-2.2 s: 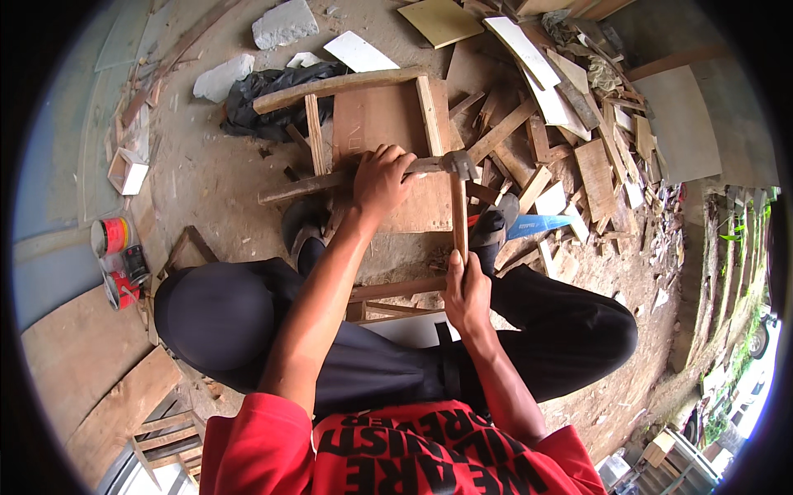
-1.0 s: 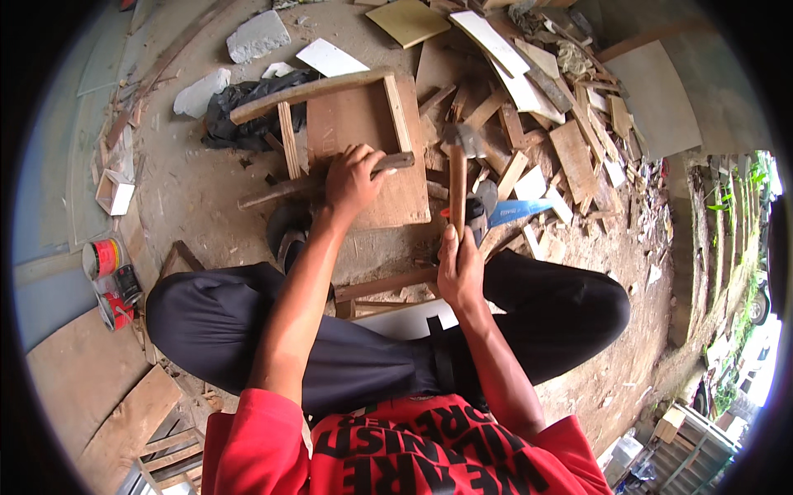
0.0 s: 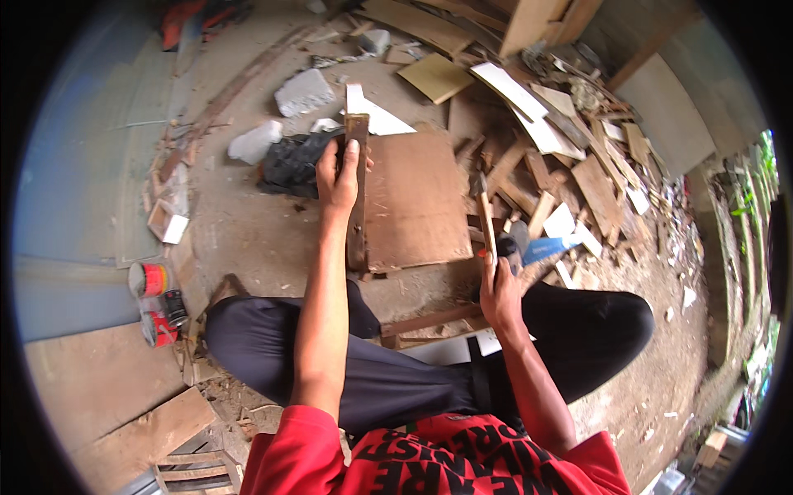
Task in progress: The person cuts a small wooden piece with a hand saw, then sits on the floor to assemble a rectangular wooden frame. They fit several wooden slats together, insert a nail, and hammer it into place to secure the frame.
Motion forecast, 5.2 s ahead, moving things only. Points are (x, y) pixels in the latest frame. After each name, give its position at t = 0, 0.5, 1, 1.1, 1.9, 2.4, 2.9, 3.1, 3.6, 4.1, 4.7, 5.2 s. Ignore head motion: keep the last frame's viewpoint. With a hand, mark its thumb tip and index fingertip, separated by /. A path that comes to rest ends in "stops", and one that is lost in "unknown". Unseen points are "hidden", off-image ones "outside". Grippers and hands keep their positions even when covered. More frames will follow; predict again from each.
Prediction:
wooden slat frame: (357, 173) (343, 183) (353, 170) (359, 165) (382, 192) (384, 192) (346, 175) (348, 181) (339, 176) (329, 171) (391, 194) (391, 194)
claw hammer with wooden handle: (486, 217) (427, 240) (429, 237) (430, 235) (475, 229) (500, 228) (470, 227) (448, 232) (455, 229) (449, 226) (503, 233) (502, 254)
left hand: (357, 143)/(363, 145) (332, 150)/(340, 156) (362, 158)/(355, 160) (373, 162)/(368, 160) (444, 214)/(438, 202) (446, 214)/(439, 204) (335, 152)/(341, 146) (332, 159)/(339, 154) (313, 157)/(324, 155) (285, 158)/(301, 156) (457, 221)/(451, 210) (457, 226)/(448, 213)
right hand: (488, 259)/(491, 270) (443, 271)/(461, 274) (446, 269)/(458, 279) (446, 266)/(457, 281) (473, 269)/(480, 279) (487, 271)/(487, 284) (472, 265)/(470, 286) (460, 270)/(460, 289) (464, 267)/(462, 287) (461, 265)/(457, 286) (496, 268)/(485, 286) (483, 284)/(483, 293)

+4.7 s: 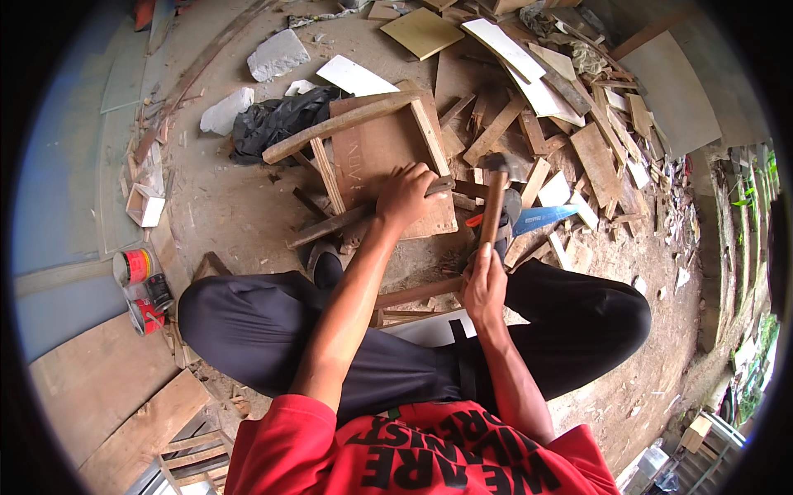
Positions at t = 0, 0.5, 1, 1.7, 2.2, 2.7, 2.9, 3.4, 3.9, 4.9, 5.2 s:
wooden slat frame: (368, 161) (369, 161) (358, 121) (276, 159) (349, 161) (353, 163) (352, 162) (279, 152) (262, 143) (370, 174) (372, 171)
claw hammer with wooden handle: (493, 207) (491, 232) (489, 201) (457, 203) (476, 201) (464, 204) (504, 194) (458, 189) (452, 189) (484, 219) (463, 226)
left hand: (442, 191)/(435, 178) (442, 195)/(432, 182) (376, 136)/(376, 129) (229, 157)/(243, 135) (429, 173)/(422, 160) (429, 179)/(423, 170) (429, 177)/(423, 164) (219, 139)/(236, 122) (198, 147)/(223, 120) (444, 201)/(438, 188) (444, 194)/(438, 182)
right hand: (484, 246)/(471, 264) (469, 267)/(468, 274) (476, 249)/(464, 264) (452, 256)/(445, 276) (471, 246)/(463, 265) (461, 245)/(463, 239) (495, 233)/(481, 249) (460, 229)/(445, 255) (456, 228)/(440, 255) (477, 271)/(466, 280) (467, 263)/(462, 277)

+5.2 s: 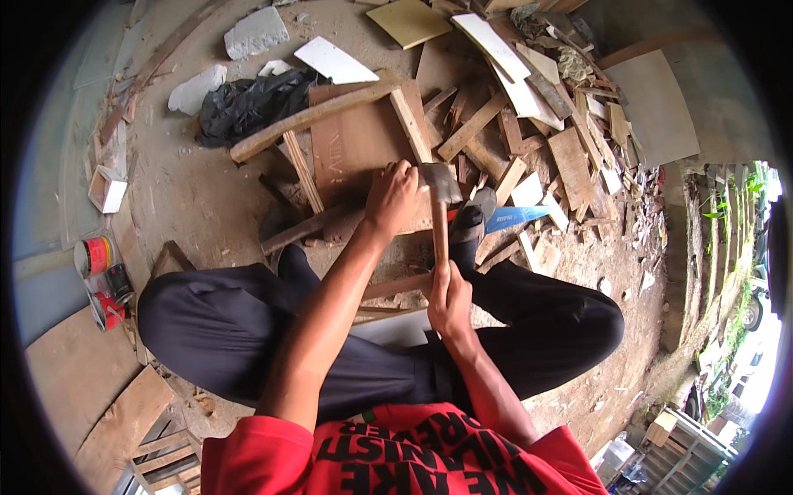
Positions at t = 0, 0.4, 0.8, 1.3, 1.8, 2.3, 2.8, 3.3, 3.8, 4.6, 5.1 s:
wooden slat frame: (344, 158) (333, 105) (268, 142) (265, 142) (275, 136) (199, 120) (222, 115) (220, 111) (201, 107) (332, 145) (331, 147)
claw hammer with wooden handle: (440, 223) (475, 204) (433, 203) (432, 203) (442, 199) (463, 197) (466, 193) (468, 197) (470, 196) (442, 206) (483, 210)
left hand: (419, 187)/(414, 174) (375, 127)/(374, 123) (232, 121)/(256, 112) (221, 129)/(243, 110) (229, 126)/(254, 104) (126, 178)/(159, 122) (104, 195)/(130, 147) (100, 198)/(127, 151) (107, 217)/(143, 142) (405, 179)/(402, 164) (409, 174)/(400, 161)
right hand: (444, 262)/(436, 275) (458, 260)/(436, 264) (428, 260)/(414, 275) (427, 257)/(413, 276) (437, 252)/(419, 273) (456, 248)/(430, 263) (460, 247)/(433, 259) (461, 248)/(433, 261) (460, 248)/(437, 262) (444, 248)/(434, 268) (474, 251)/(449, 271)

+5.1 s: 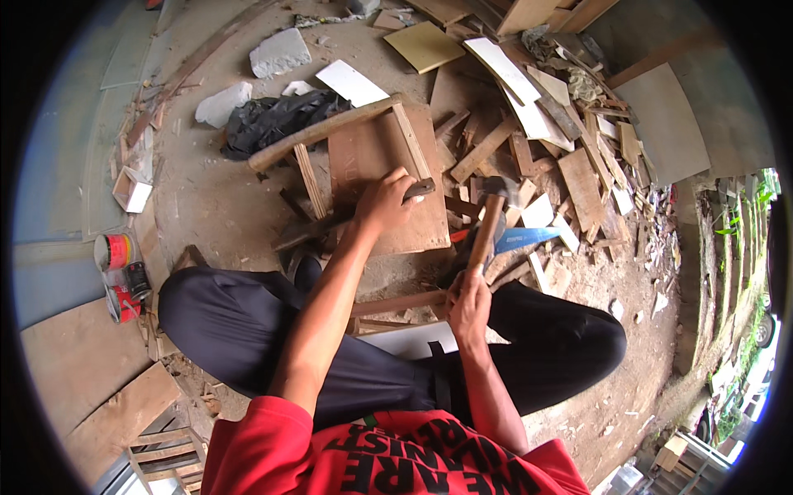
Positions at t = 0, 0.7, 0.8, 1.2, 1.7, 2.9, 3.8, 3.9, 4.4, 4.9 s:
wooden slat frame: (347, 167) (250, 167) (251, 168) (255, 154) (231, 133) (227, 141) (274, 146) (291, 154) (304, 176) (284, 164)
claw hammer with wooden handle: (487, 229) (451, 217) (452, 219) (455, 213) (460, 214) (464, 219) (482, 157) (489, 157) hidden hidden
short dark wooden slat: hidden hidden hidden hidden hidden hidden (465, 209) (465, 209) (455, 205) (481, 150)
left hand: (419, 194)/(411, 182) (191, 172)/(214, 143) (195, 171)/(218, 140) (206, 157)/(237, 128) (161, 195)/(199, 157) (144, 210)/(180, 191) (247, 128)/(265, 117) (280, 112)/(291, 117) (281, 128)/(292, 133) (261, 117)/(280, 115)
right hand: (477, 267)/(454, 287) (446, 268)/(428, 286) (447, 269)/(427, 281) (448, 263)/(429, 274) (455, 260)/(432, 273) (460, 259)/(436, 275) (487, 197)/(500, 208) (495, 184)/(511, 191) (461, 196)/(470, 189) (481, 151)/(512, 131)

